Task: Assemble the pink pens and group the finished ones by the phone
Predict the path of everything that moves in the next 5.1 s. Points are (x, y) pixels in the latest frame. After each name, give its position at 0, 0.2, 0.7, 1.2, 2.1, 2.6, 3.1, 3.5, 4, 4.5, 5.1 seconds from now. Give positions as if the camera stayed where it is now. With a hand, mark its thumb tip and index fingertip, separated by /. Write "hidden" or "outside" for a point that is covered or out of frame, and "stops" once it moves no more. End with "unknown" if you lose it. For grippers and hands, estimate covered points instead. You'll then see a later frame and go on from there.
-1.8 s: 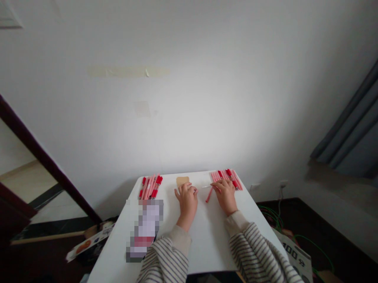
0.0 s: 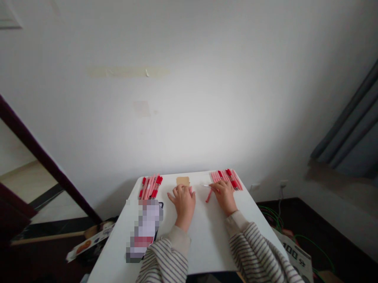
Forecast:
pink pen barrel: (209, 196) (209, 196) (209, 196) (209, 196) (209, 196) (209, 196) (209, 196) (207, 198) (209, 186) (213, 185) (205, 188)
white pen refill: (207, 186) (207, 185) (206, 185) (204, 187) (205, 190) (205, 189) (201, 182) (200, 182) (201, 183) (202, 185) hidden
pink pen tip section: (191, 190) (192, 191) (194, 189) (195, 189) (199, 191) (199, 191) (194, 187) (193, 187) (193, 187) stops
left hand: (192, 192)/(189, 189) (191, 191)/(189, 191) (192, 191)/(192, 189) (193, 192)/(194, 189) (197, 192)/(199, 191) (198, 192)/(199, 190) (191, 189)/(191, 188) (190, 189)/(190, 188) (189, 190)/(190, 188) (190, 190)/(191, 188) (193, 191)/(195, 189)
right hand: (212, 186)/(209, 186) (212, 186)/(209, 186) (213, 187)/(210, 186) (212, 187)/(209, 187) (209, 189)/(206, 184) (209, 189)/(206, 188) (213, 191)/(210, 186) (209, 193)/(206, 193) (213, 186)/(211, 184) (218, 185)/(216, 182) (211, 187)/(209, 186)

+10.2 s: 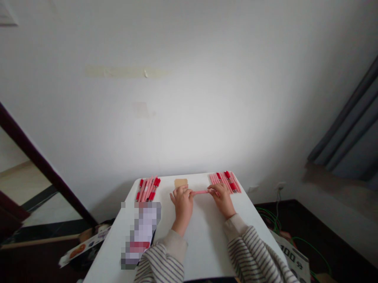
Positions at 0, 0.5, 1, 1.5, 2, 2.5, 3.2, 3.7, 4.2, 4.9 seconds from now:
pink pen barrel: (201, 192) (202, 191) (202, 190) (207, 190) (222, 190) (222, 191) (219, 192) (219, 192) (219, 188) (215, 187)
small tan paper square: (181, 183) (181, 183) (181, 183) (181, 183) (181, 183) (181, 183) (181, 183) (181, 183) (181, 185) (189, 192)
left hand: (193, 193)/(194, 194) (193, 192)/(194, 194) (193, 192)/(193, 191) (200, 195)/(199, 193) (203, 205)/(202, 198) (202, 205)/(202, 198) (202, 205)/(201, 198) (196, 200)/(196, 194) (191, 199)/(186, 191) (190, 200)/(195, 197)
right hand: (208, 189)/(208, 189) (208, 189)/(209, 188) (208, 189)/(208, 187) (215, 185)/(213, 185) (236, 180)/(226, 187) (234, 180)/(227, 189) (231, 180)/(225, 189) (231, 180)/(227, 189) (224, 182)/(221, 180) (215, 184)/(214, 185)

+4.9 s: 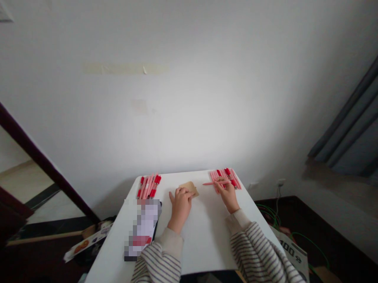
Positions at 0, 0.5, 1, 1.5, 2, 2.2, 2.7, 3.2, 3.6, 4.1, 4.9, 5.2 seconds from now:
small tan paper square: (189, 189) (194, 191) (198, 193) (198, 194) (198, 193) (198, 193) (196, 191) (186, 184) stops
left hand: (191, 197)/(196, 194) (195, 199)/(195, 193) (197, 200)/(197, 192) (198, 201)/(198, 192) (197, 201)/(197, 193) (198, 201)/(197, 193) (193, 197)/(195, 190) (183, 190)/(187, 185) (190, 192)/(192, 187) (195, 196)/(197, 190) stops
right hand: (215, 181)/(215, 182) (210, 185)/(210, 184) (207, 190)/(205, 190) (206, 192)/(206, 190) (207, 190)/(207, 191) (208, 190)/(208, 190) (210, 186)/(208, 188) (211, 184)/(209, 186) (216, 182)/(214, 181) (231, 177)/(225, 192) (222, 178)/(215, 177) (217, 181)/(215, 177)

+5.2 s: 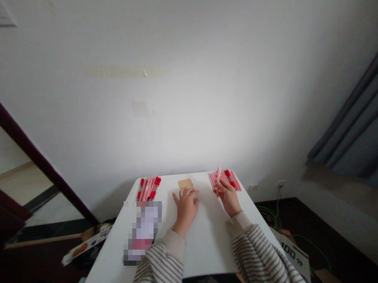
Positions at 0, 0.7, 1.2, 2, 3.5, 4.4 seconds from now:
pink pen barrel: (218, 181) (234, 177) hidden hidden hidden hidden
left hand: (197, 199)/(199, 192) (219, 185)/(221, 179) (226, 180)/(228, 175) (227, 180)/(229, 177) (223, 181)/(225, 177) (169, 192)/(167, 187)
right hand: (218, 183)/(215, 179) (233, 180)/(230, 175) (232, 178)/(231, 175) (232, 180)/(231, 179) (233, 181)/(231, 179) (192, 188)/(187, 187)

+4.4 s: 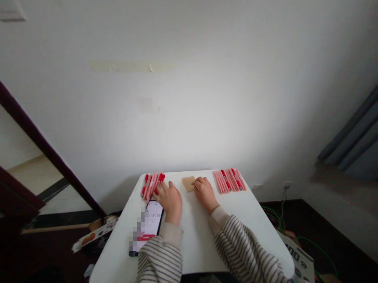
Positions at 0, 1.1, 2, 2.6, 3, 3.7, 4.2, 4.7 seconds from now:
pink pen with red ends: (159, 184) (167, 187) (202, 188) (205, 186) (205, 187) stops
left hand: (173, 189)/(171, 184) (166, 188)/(168, 187) (197, 190)/(202, 186) (195, 190)/(195, 187) (195, 189)/(195, 188) (196, 187)/(196, 189) (195, 188)/(196, 190) (195, 187)/(197, 192)
right hand: (196, 186)/(191, 185) (199, 185)/(195, 184) (210, 188)/(208, 184) (217, 185)/(214, 183) (215, 185)/(212, 186) (218, 182)/(215, 183) stops

